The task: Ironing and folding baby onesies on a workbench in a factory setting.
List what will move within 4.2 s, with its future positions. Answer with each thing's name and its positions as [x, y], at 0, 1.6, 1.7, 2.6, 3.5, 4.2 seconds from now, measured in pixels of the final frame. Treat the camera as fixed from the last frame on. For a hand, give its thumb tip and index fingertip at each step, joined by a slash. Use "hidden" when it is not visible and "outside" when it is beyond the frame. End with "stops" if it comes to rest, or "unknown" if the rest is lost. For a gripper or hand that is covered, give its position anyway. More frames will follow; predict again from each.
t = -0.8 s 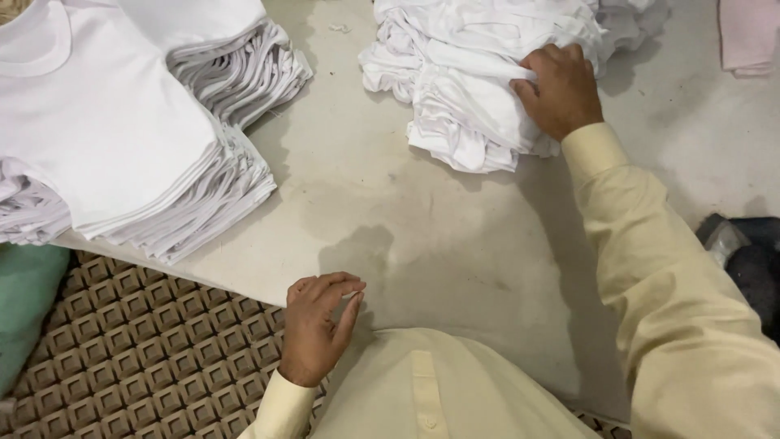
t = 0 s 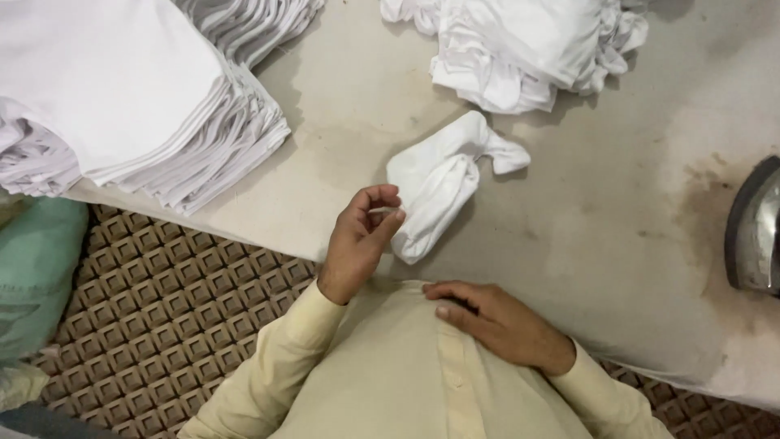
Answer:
white long-sleeved baby shirt: [441, 180] [514, 289] [499, 151] [509, 209] [495, 202] [488, 195]
left hand: [401, 216]/[396, 191] [312, 196]/[301, 206] [332, 192]/[356, 191] [434, 281]/[440, 265] [373, 146]/[371, 141] [364, 153]/[353, 144]
right hand: [439, 298]/[423, 295] [714, 256]/[708, 216] [655, 273]/[637, 220] [556, 303]/[545, 281] [482, 155]/[482, 145] [464, 140]/[457, 128]

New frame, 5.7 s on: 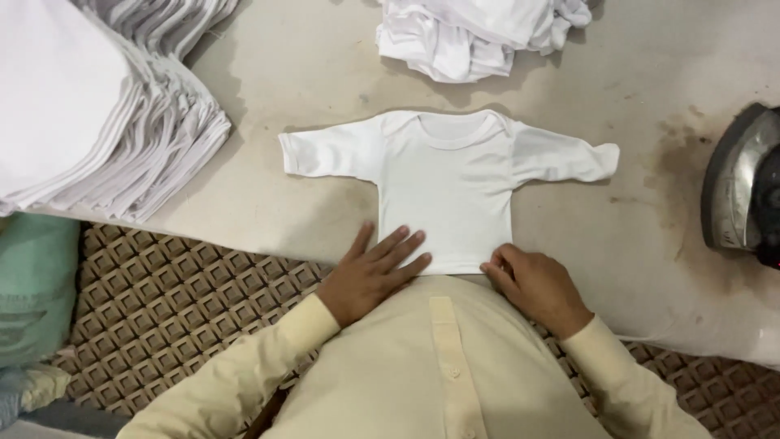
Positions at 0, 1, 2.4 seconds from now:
white long-sleeved baby shirt: [446, 185] [457, 185] [467, 182]
left hand: [412, 282]/[431, 256] [482, 126]/[486, 117] [492, 117]/[501, 105]
right hand: [479, 271]/[489, 267] [605, 145]/[619, 126] [618, 156]/[616, 138]

